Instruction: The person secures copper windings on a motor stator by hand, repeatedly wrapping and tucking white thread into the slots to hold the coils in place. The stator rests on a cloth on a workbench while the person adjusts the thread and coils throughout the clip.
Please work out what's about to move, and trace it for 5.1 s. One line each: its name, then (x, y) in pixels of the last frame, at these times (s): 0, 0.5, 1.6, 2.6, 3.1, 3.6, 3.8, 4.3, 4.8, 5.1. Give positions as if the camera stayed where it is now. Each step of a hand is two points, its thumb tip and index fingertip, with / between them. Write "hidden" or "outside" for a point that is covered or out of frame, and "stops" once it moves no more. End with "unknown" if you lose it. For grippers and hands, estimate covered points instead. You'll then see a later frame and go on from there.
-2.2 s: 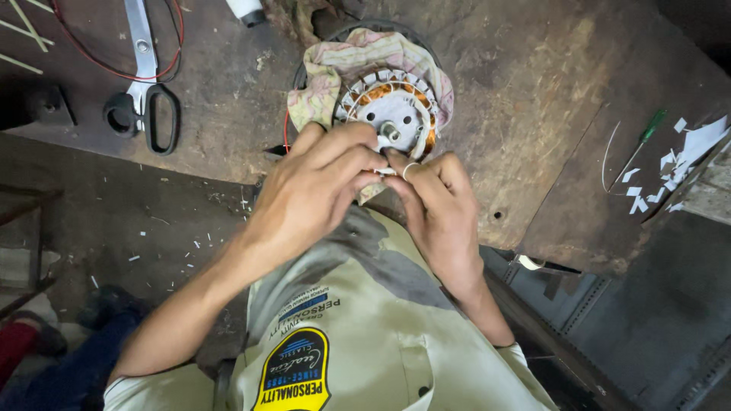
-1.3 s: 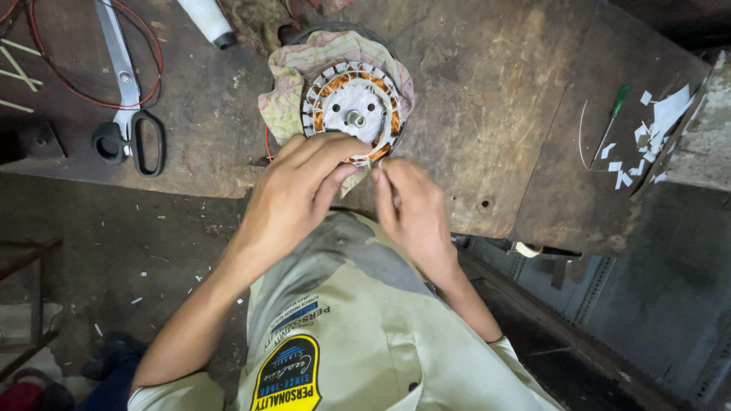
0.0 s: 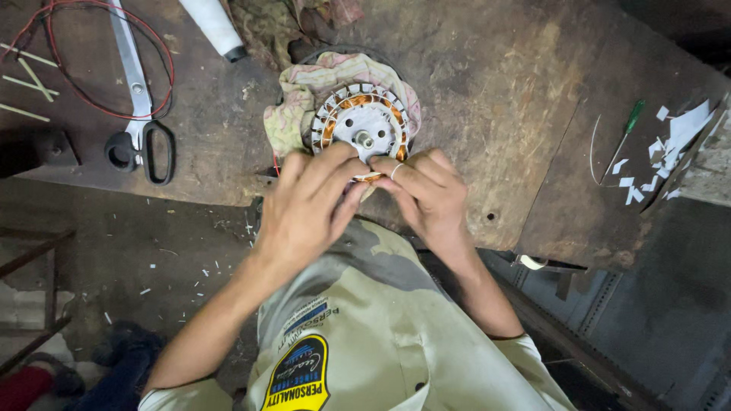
motor stator with copper windings: (361, 134) (362, 129) (368, 138) (357, 115) (363, 114) (358, 111) (366, 115) stops
white binding thread: (392, 172) (455, 199) (413, 180) (411, 169) (420, 152) (401, 162) (406, 168) (385, 185) (391, 194) (393, 199)
thin copper wire needle: hidden (511, 238) (406, 183) (418, 185) (392, 220) (364, 257) (364, 257) hidden hidden hidden
left hand: (363, 190)/(364, 166) (355, 181)/(358, 160) (354, 189)/(360, 164) (341, 177)/(364, 142) (342, 171)/(362, 142) (361, 170)/(365, 139) (365, 174)/(371, 142) (363, 173)/(373, 147) (364, 171)/(375, 156) (359, 172)/(370, 162)
right hand: (374, 182)/(378, 157) (539, 223)/(523, 226) (395, 153)/(401, 141) (418, 162)/(424, 155) (390, 147)/(391, 134) (430, 152)/(436, 124) (411, 188)/(417, 184) (412, 267)/(403, 253) (374, 201)/(390, 182) (420, 200)/(410, 222)

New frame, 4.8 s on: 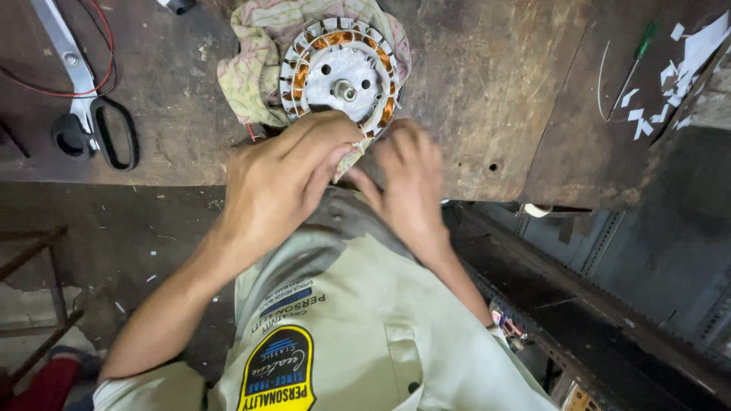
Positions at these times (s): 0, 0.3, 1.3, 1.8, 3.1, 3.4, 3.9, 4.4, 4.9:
motor stator with copper windings: (339, 82) (333, 85) (335, 94) (333, 89) (323, 83) (326, 83) (324, 86) (317, 78) (327, 70)
white binding thread: (375, 169) (379, 172) (387, 147) (389, 123) (384, 131) (388, 118) (416, 142) (437, 160) (355, 90)
thin copper wire needle: hidden hidden hidden hidden (417, 143) (425, 124) (403, 112) (380, 100) (356, 87)
left hand: (339, 149)/(349, 131) (333, 151)/(344, 139) (327, 154)/(337, 147) (328, 157)/(343, 134) (348, 146)/(343, 123) (348, 146)/(346, 127) (326, 150)/(323, 128) (322, 149)/(321, 120) (316, 153)/(327, 114)
right hand: (358, 176)/(375, 152) (409, 171)/(401, 196) (427, 128)/(405, 121) (373, 148)/(361, 114) (495, 81)/(453, 110) (495, 52)/(463, 87) (497, 151)/(503, 132) (492, 97)/(495, 95) (365, 105)/(366, 98)

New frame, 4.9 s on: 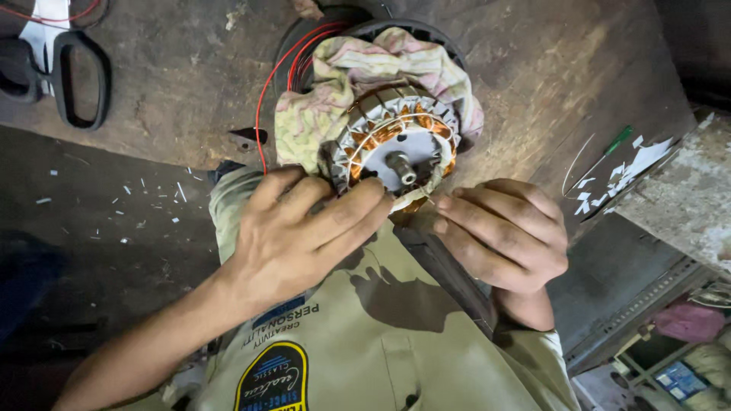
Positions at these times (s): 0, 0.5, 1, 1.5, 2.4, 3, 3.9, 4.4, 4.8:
motor stator with copper windings: (396, 151) (388, 154) (393, 153) (408, 168) (397, 180) (403, 181) (402, 206) (415, 203) (406, 197)
white binding thread: (427, 198) (442, 248) (457, 294) (478, 248) (446, 241) (425, 270) (436, 301) (462, 231) (424, 246)
thin copper wire needle: (432, 200) hidden hidden hidden (372, 333) hidden hidden hidden hidden
left hand: (356, 229)/(385, 201) (364, 237)/(412, 217) (354, 240)/(406, 213) (363, 243)/(388, 226) (382, 245)/(391, 232) (368, 254)/(400, 242) (383, 252)/(392, 254) (384, 254)/(402, 244) (384, 248)/(397, 239)
right hand: (430, 213)/(441, 218) (436, 252)/(448, 242) (462, 285)/(476, 275) (476, 232)/(485, 227) (470, 226)/(485, 215) (416, 274)/(423, 265) (448, 371)/(425, 321) (442, 242)/(436, 216) (408, 243)/(416, 227)

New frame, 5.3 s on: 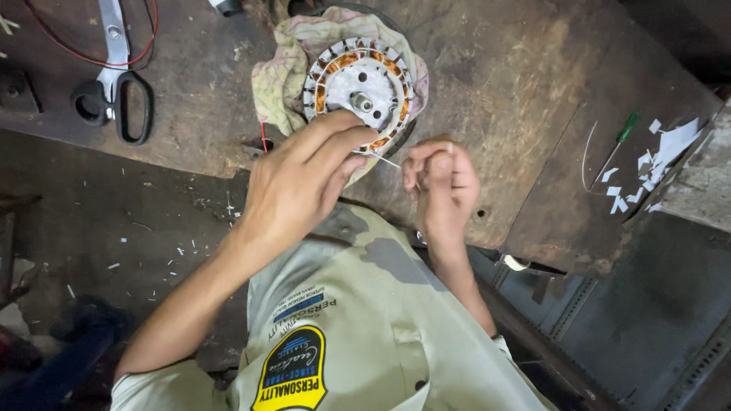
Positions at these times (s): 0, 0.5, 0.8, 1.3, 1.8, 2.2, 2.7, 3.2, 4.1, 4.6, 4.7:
motor stator with copper windings: (359, 97) (365, 99) (368, 104) (367, 98) (373, 110) (368, 101) (362, 102) (371, 105) (377, 114) (379, 110) (374, 107)
white binding thread: (388, 162) (389, 163) (392, 168) (386, 170) (395, 168) (398, 166) (384, 171) (405, 154) (408, 152) (436, 161) (433, 158)
left hand: (362, 163)/(370, 132) (361, 159)/(364, 136) (352, 167)/(370, 146) (350, 161)/(380, 142) (367, 171)/(377, 147) (363, 165)/(368, 142) (349, 177)/(363, 161) (368, 166)/(369, 145) (358, 174)/(368, 150) (376, 168)/(380, 151) (373, 168)/(377, 153)
right hand: (428, 150)/(407, 146) (374, 169)/(385, 159) (377, 171)/(386, 164) (375, 174)/(383, 183) (392, 172)/(409, 159) (384, 166)/(388, 145) (391, 175)/(385, 147) (485, 160)/(459, 162) (442, 148)/(434, 163) (509, 169)/(475, 177) (497, 162)/(472, 168)

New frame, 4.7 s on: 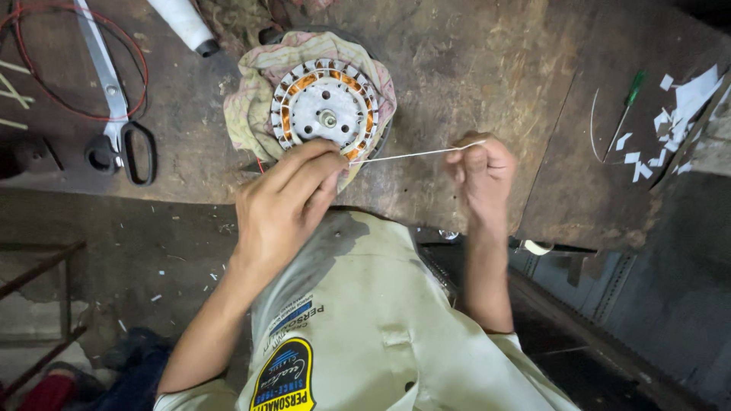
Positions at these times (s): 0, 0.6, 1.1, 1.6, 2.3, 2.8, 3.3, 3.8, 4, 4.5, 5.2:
white binding thread: (411, 155) (391, 128) (384, 154) (376, 164) (355, 146) (363, 166) (364, 154) (353, 126) (359, 138) (353, 155) (365, 153)
thin copper wire needle: hidden hidden (354, 263) (354, 263) (354, 263) (354, 263) (354, 263) (368, 177) hidden hidden hidden
right hand: (475, 150)/(453, 159) (464, 116)/(471, 108) (381, 128)/(393, 116) (354, 122)/(355, 106) (376, 152)/(385, 124) (374, 174)/(378, 168) (380, 162)/(391, 158) (368, 187)/(376, 181) (383, 191)/(387, 177) (372, 153)/(382, 141) (381, 165)/(375, 162)

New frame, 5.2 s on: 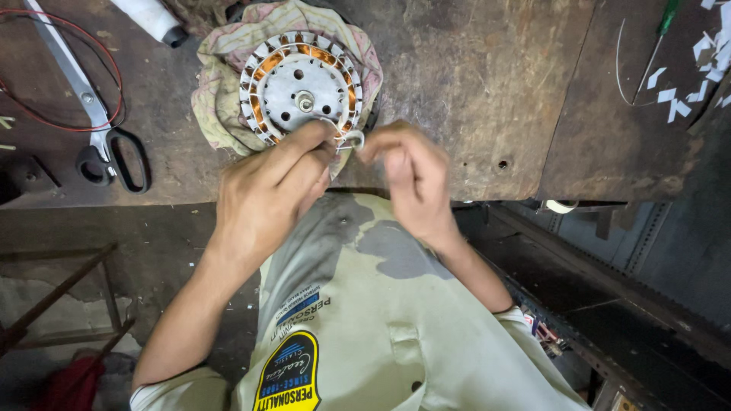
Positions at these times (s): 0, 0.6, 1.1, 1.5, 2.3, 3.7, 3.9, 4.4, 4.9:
motor stator with copper windings: (302, 94) (304, 93) (287, 87) (278, 87) (294, 99) (293, 91) (292, 93) (283, 95) (287, 98)
white binding thread: (349, 140) (348, 137) (329, 149) (315, 146) (354, 119) (355, 161) (349, 146) (349, 159) (364, 144)
left hand: (325, 173)/(321, 161) (330, 171)/(330, 149) (317, 158)/(320, 128) (309, 156)/(308, 128) (321, 170)/(336, 134) (320, 170)/(347, 118) (322, 173)/(344, 120) (311, 175)/(336, 122) (307, 175)/(337, 127)
right hand: (368, 152)/(362, 150) (352, 151)/(361, 136) (343, 149)/(347, 146) (325, 146)/(332, 135) (382, 96)/(389, 83) (394, 200)/(400, 194) (364, 175)/(387, 141) (357, 177)/(359, 188) (381, 158)/(393, 158)

